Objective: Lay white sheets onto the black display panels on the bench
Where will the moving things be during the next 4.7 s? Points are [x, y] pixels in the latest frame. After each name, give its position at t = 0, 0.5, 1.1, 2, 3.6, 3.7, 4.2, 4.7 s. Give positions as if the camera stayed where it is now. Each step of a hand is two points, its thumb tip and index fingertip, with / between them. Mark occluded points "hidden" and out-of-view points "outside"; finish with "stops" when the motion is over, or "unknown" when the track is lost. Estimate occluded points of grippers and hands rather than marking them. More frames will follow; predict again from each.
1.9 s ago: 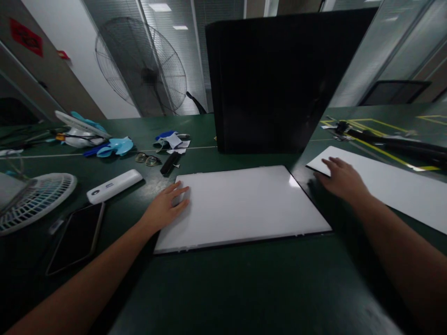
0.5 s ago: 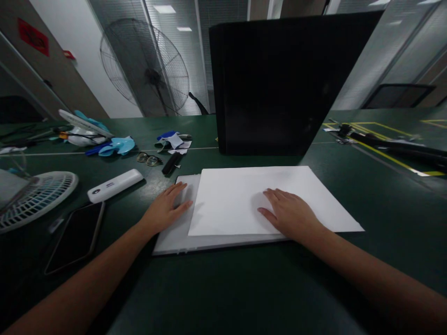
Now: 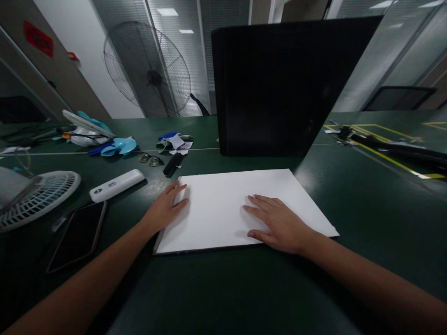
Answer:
black display panel: [241, 212] [241, 212] [241, 212] [245, 201] outside [444, 219] hidden hidden
white sheet: [241, 208] [239, 208] [240, 207] [245, 197] hidden hidden hidden hidden
black display panel: hidden hidden hidden hidden hidden hidden [444, 192] [368, 190]
right hand: [247, 234]/[243, 206] [248, 256]/[238, 211] [251, 249]/[245, 242] [276, 230]/[264, 223] outside outside outside [416, 181]/[412, 170]

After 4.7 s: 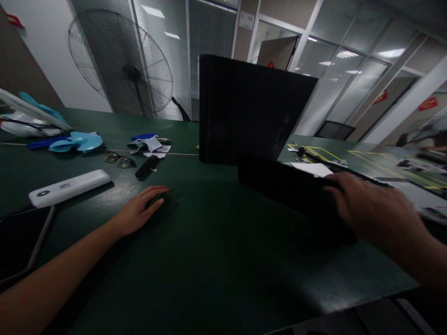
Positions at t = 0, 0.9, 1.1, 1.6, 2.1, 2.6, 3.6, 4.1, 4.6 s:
black display panel: [307, 195] [213, 216] stops
white sheet: hidden [336, 195] [336, 195] [331, 162] [239, 176] [210, 219] stops
glossy translucent sheet: hidden hidden hidden hidden [327, 199] [327, 199] [327, 199] [327, 199] [322, 147]
left hand: [163, 199]/[167, 190] [170, 220]/[175, 202] [174, 231]/[181, 205] [178, 226]/[181, 200] [165, 207]/[163, 191] [162, 200]/[156, 184] [168, 212]/[166, 193] stops
right hand: [331, 190]/[330, 182] [315, 187]/[324, 189] [315, 193]/[324, 195] [339, 187]/[347, 183] [252, 204]/[245, 203] [230, 251]/[224, 246] [247, 203]/[242, 197] [302, 190]/[309, 192] [327, 171]/[335, 168]

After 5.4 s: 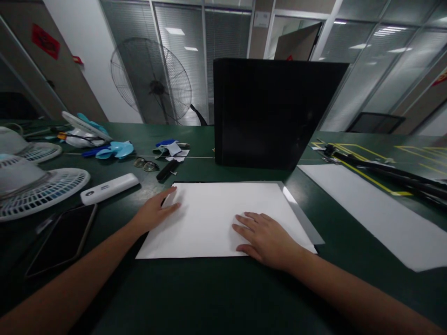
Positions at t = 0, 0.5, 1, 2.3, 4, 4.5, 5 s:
translucent white sheet: [370, 209] [370, 209] hidden [227, 219] [226, 218] [226, 218] hidden
translucent white sheet: hidden hidden hidden [366, 208] [358, 166] [255, 207] [231, 217]
left hand: [179, 201]/[176, 189] [181, 207]/[182, 196] [183, 209]/[182, 196] [177, 206]/[182, 196] [181, 207]/[181, 196] [180, 208]/[181, 196] [174, 196]/[176, 190]
right hand: [238, 250]/[232, 227] [304, 187]/[308, 177] unknown

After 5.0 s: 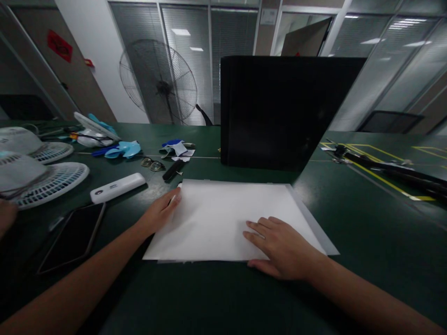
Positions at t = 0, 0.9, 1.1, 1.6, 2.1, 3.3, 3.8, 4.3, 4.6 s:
black display panel: [233, 221] [233, 221] [233, 221] [233, 221] [234, 218] [242, 210] [309, 219] [378, 227] [414, 232]
translucent white sheet: [239, 221] [234, 221] [234, 221] [234, 220] [234, 215] [242, 206] hidden hidden hidden
left hand: [181, 197]/[182, 191] [184, 206]/[186, 196] [184, 204]/[185, 195] [183, 205]/[189, 195] [178, 194]/[183, 192] [182, 211]/[193, 203] [192, 213]/[195, 195] [192, 214]/[196, 203] [191, 214]/[196, 203]
right hand: [251, 266]/[244, 235] [248, 269]/[235, 234] [248, 268]/[235, 232] [250, 263]/[239, 246] [259, 263]/[250, 257] [267, 237]/[260, 233] unknown

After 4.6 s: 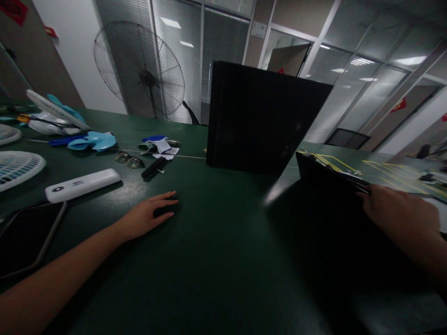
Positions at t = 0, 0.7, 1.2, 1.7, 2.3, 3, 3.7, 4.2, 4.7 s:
black display panel: hidden [369, 211] [350, 206] [272, 234] [218, 213] stops
glossy translucent sheet: hidden hidden hidden [352, 217] [352, 217] [352, 217] [364, 220] [364, 220] [299, 220]
right hand: [363, 192]/[371, 201] [379, 172]/[388, 178] [365, 183]/[374, 184] [297, 275]/[275, 259] [226, 254]/[219, 227] [303, 201]/[312, 201] [317, 197]/[325, 195] [312, 202]/[319, 200] unknown

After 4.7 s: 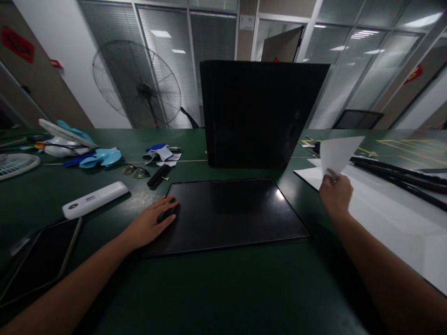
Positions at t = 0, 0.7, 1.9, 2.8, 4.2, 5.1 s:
glossy translucent sheet: [307, 213] [230, 220] [225, 213] [225, 213] hidden hidden
white sheet: [384, 214] [384, 214] [356, 191] [229, 219] [224, 215] [224, 215]
translucent white sheet: hidden hidden hidden [369, 196] [369, 196] [352, 154]
left hand: [175, 216]/[178, 204] [177, 224]/[179, 199] [177, 217]/[177, 202] [174, 213]/[171, 196] [176, 216]/[179, 204] [174, 216]/[179, 204]

